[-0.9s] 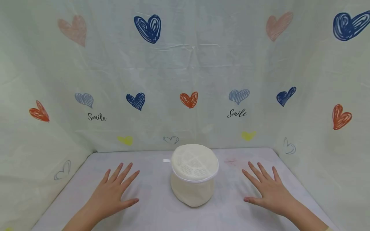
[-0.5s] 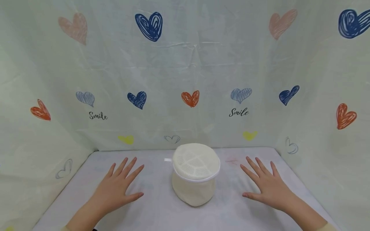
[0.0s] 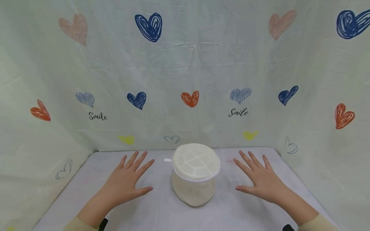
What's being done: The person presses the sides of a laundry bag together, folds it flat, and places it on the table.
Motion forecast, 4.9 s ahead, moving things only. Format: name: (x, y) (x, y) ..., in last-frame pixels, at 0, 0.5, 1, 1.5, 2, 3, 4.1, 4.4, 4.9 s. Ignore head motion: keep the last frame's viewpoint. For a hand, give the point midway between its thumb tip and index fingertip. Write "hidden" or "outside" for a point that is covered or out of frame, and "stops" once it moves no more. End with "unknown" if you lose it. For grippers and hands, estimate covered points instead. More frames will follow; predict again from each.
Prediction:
white mesh laundry bag: (195, 174) (195, 174) (195, 174) (195, 174) (195, 174) hidden (195, 178) (195, 179) (195, 182)
left hand: (150, 176) (163, 171) (176, 165) (185, 159) (189, 159) unknown
right hand: (234, 175) (222, 171) (209, 166) (202, 159) (196, 159) unknown

